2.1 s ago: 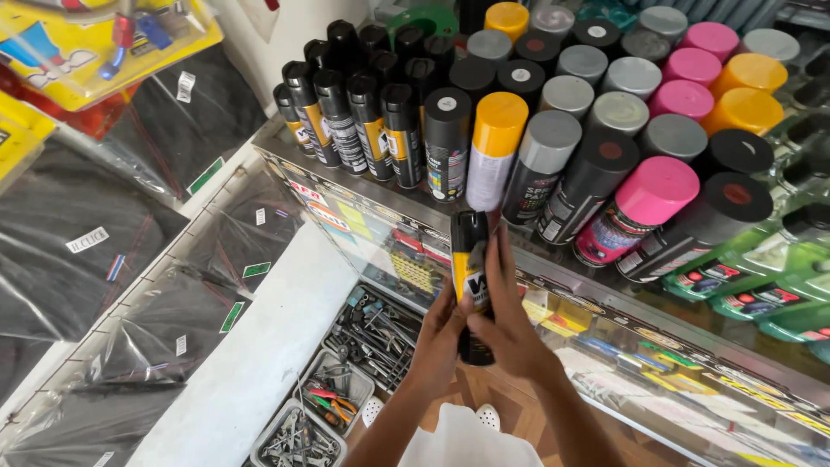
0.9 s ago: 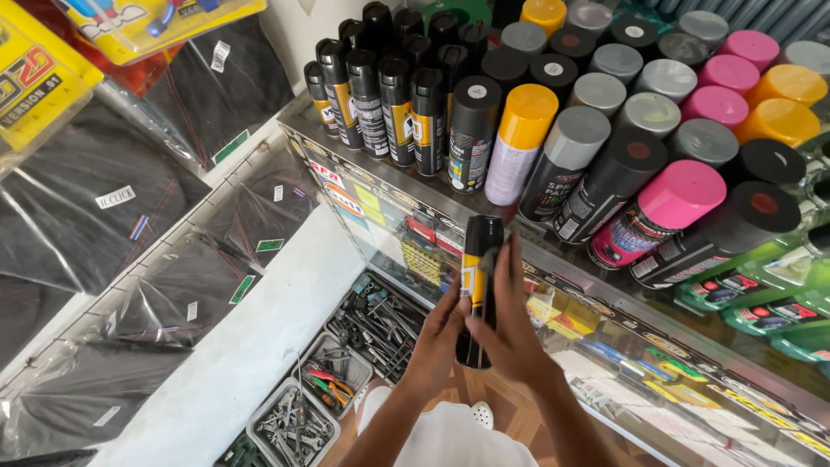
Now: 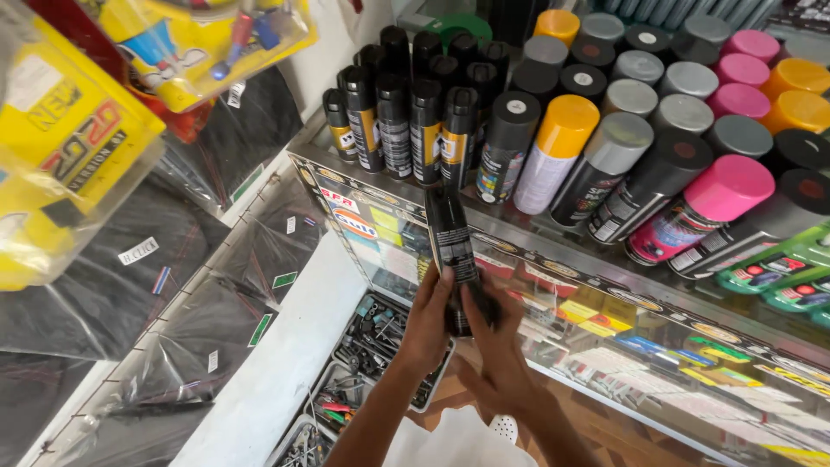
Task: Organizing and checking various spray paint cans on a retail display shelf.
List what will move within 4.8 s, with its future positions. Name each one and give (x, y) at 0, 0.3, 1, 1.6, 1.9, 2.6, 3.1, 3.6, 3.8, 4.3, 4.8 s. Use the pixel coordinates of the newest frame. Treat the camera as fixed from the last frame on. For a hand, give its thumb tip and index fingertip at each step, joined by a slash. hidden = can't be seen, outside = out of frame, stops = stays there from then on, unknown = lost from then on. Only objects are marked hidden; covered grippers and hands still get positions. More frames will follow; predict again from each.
black and yellow VS1 spray can: (455, 257) (453, 270) (473, 263) (461, 274) (491, 287) (493, 288) (511, 293) (493, 275) (515, 291) (484, 289) (467, 276)
small dark wiping cloth: (485, 304) (488, 303) (484, 315) (484, 328) (517, 258) (515, 264) (530, 289) (510, 328) (538, 273) (496, 328) (481, 335)
left hand: (446, 276)/(457, 256) (447, 284)/(462, 264) (466, 290)/(462, 257) (457, 290)/(456, 263) (477, 302)/(477, 272) (478, 303)/(477, 270) (499, 313)/(494, 277) (492, 299)/(490, 269) (507, 307)/(500, 267) (477, 308)/(474, 275) (454, 293)/(453, 265)
right hand: (459, 354)/(463, 290) (475, 321)/(470, 296) (488, 324)/(497, 310) (487, 349)/(499, 314) (512, 282)/(520, 240) (510, 284)/(521, 238) (523, 313)/(540, 264) (508, 349)/(527, 301) (533, 293)/(548, 247) (498, 350)/(510, 298) (483, 351)/(497, 301)

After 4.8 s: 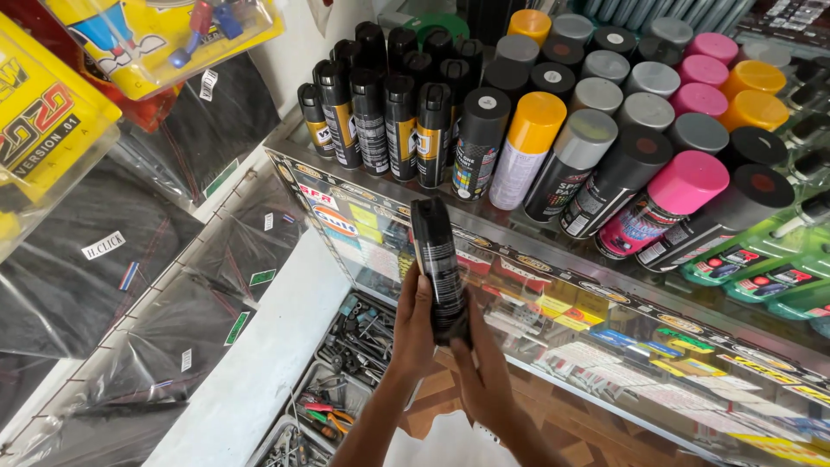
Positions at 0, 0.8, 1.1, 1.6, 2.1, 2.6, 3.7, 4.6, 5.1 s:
black and yellow VS1 spray can: (441, 269) (417, 272) (435, 279) (436, 279) (460, 270) (463, 288) (470, 312) (421, 321) (355, 276)
small dark wiping cloth: (454, 326) (460, 329) (463, 346) (469, 334) (494, 278) (488, 246) (492, 265) (462, 285) (383, 368)
left hand: (428, 286)/(428, 259) (446, 286)/(430, 268) (464, 295)/(441, 269) (463, 298)/(442, 265) (476, 305)/(453, 266) (473, 315)/(455, 269) (487, 353)/(487, 302) (436, 354)/(443, 318) (347, 284)/(371, 273)
right hand: (456, 342)/(470, 292) (469, 339)/(463, 311) (477, 331)/(462, 324) (469, 342)/(461, 327) (486, 300)/(492, 265) (447, 329)/(465, 268) (475, 331)/(483, 291) (440, 300)/(442, 265) (368, 380)/(384, 341)

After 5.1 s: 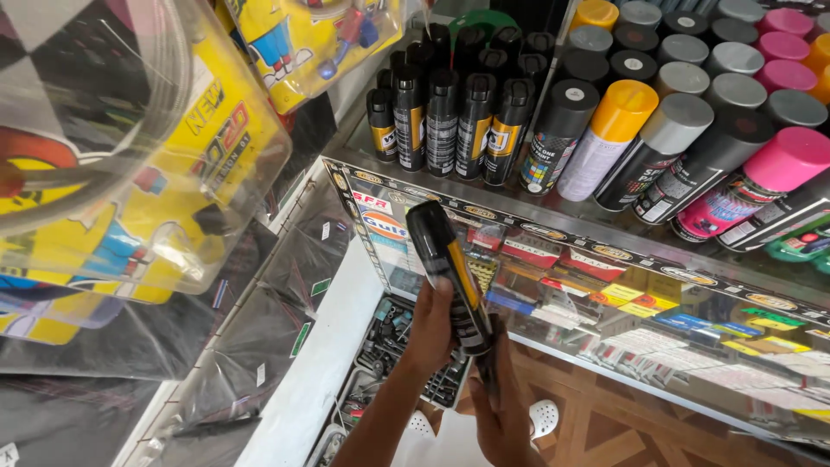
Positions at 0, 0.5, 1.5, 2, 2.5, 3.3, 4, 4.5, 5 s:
black and yellow VS1 spray can: (453, 276) (463, 284) (569, 6) outside outside (481, 12) (466, 41) (462, 56) (462, 55)
small dark wiping cloth: (489, 367) (539, 322) outside hidden hidden hidden hidden hidden hidden
left hand: (448, 284)/(465, 273) (464, 290)/(481, 274) (574, 66)/outside outside outside (475, 39)/outside (470, 58)/(460, 21) (446, 48)/(451, 24) (445, 47)/(452, 18)
right hand: (475, 380)/(487, 340) (561, 309)/(545, 298) outside outside outside outside (497, 36)/(465, 16) (493, 55)/(468, 45) (489, 64)/(459, 50)

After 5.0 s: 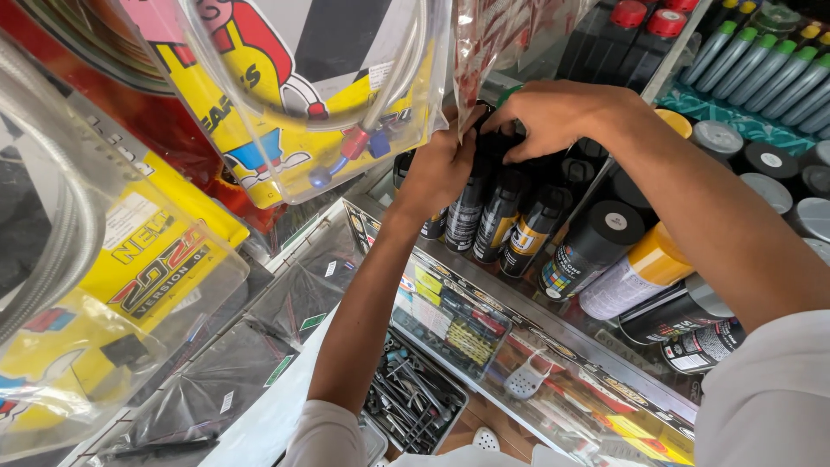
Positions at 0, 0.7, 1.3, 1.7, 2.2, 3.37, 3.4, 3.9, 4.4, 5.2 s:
black and yellow VS1 spray can: hidden (516, 121) (539, 96) (632, 69) (594, 435) outside outside outside outside outside
small dark wiping cloth: hidden hidden hidden hidden (704, 428) outside outside outside outside outside
left hand: (471, 138)/(485, 110) (481, 156)/(506, 127) (504, 226)/(452, 193) (555, 321)/(511, 312) outside/(587, 400) outside outside outside outside outside
right hand: (518, 160)/(491, 136) (526, 144)/(513, 108) (575, 91)/(567, 47) (734, 28)/(745, 42) (650, 420)/(633, 356) outside outside outside outside outside

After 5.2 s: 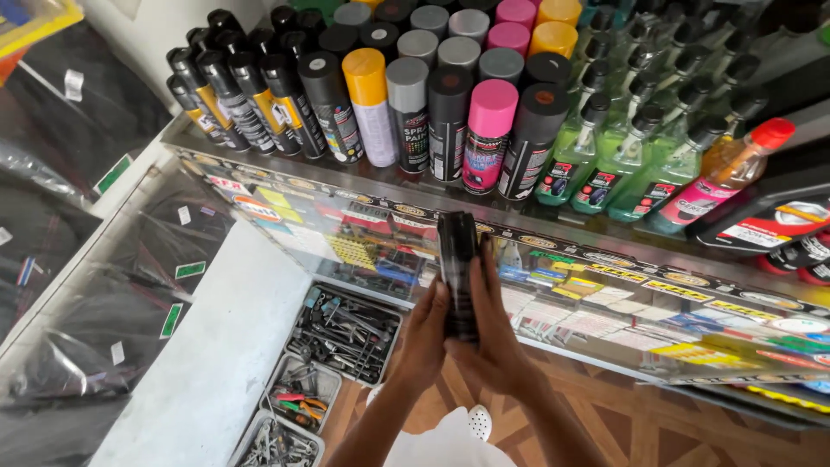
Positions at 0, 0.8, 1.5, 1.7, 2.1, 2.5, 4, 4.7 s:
black and yellow VS1 spray can: (459, 279) (378, 269) (394, 277) (411, 287) (381, 275) (405, 276) (416, 266) (420, 273)
small dark wiping cloth: (486, 246) (397, 304) (411, 307) (432, 248) (398, 302) (420, 252) (420, 307) (431, 291)
left hand: (440, 287)/(460, 278) (379, 279)/(389, 261) (394, 285)/(405, 269) (405, 292)/(429, 279) (378, 281)/(396, 261) (395, 283)/(413, 265) (410, 276)/(419, 256) (416, 287)/(426, 265)
right hand: (452, 342)/(468, 267) (368, 389)/(380, 320) (375, 383)/(394, 316) (401, 329)/(418, 256) (365, 381)/(382, 316) (391, 333)/(403, 259) (380, 384)/(405, 316) (389, 361)/(418, 298)

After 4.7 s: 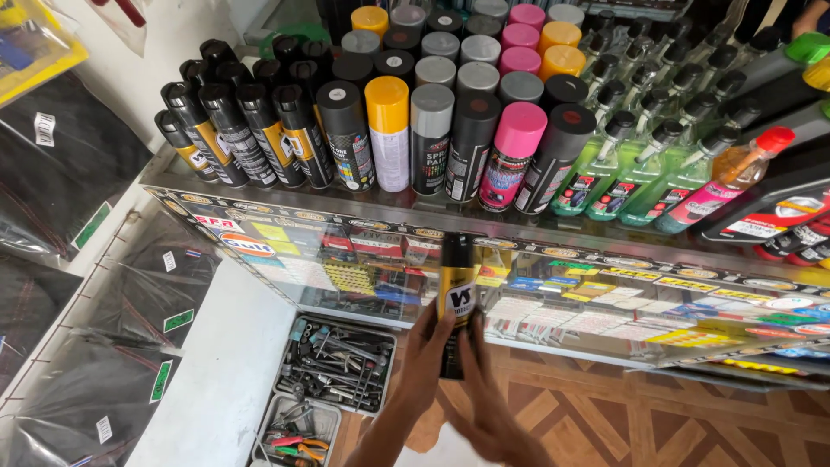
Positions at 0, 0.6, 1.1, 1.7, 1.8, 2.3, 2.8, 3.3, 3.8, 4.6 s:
black and yellow VS1 spray can: (455, 304) (450, 304) (448, 298) (447, 316) (435, 320) (417, 308) (415, 282) (402, 281) (372, 310) (403, 308)
small dark wiping cloth: (476, 322) (473, 331) (475, 322) (461, 288) (457, 320) (438, 305) (424, 227) (420, 253) (386, 336) (413, 256)
left hand: (450, 317)/(451, 293) (453, 320)/(456, 301) (451, 314)/(450, 291) (460, 340)/(438, 306) (437, 346)/(416, 316) (412, 338)/(405, 311) (407, 304)/(410, 277) (387, 297)/(405, 275) (365, 318)/(384, 300) (396, 313)/(392, 286)
right hand: (447, 402)/(462, 330) (448, 414)/(461, 342) (453, 413)/(458, 338) (468, 387)/(453, 309) (468, 426)/(449, 348) (446, 402)/(427, 329) (410, 322)/(417, 241) (391, 340)/(412, 262) (345, 421)/(375, 346) (397, 350)/(401, 265)

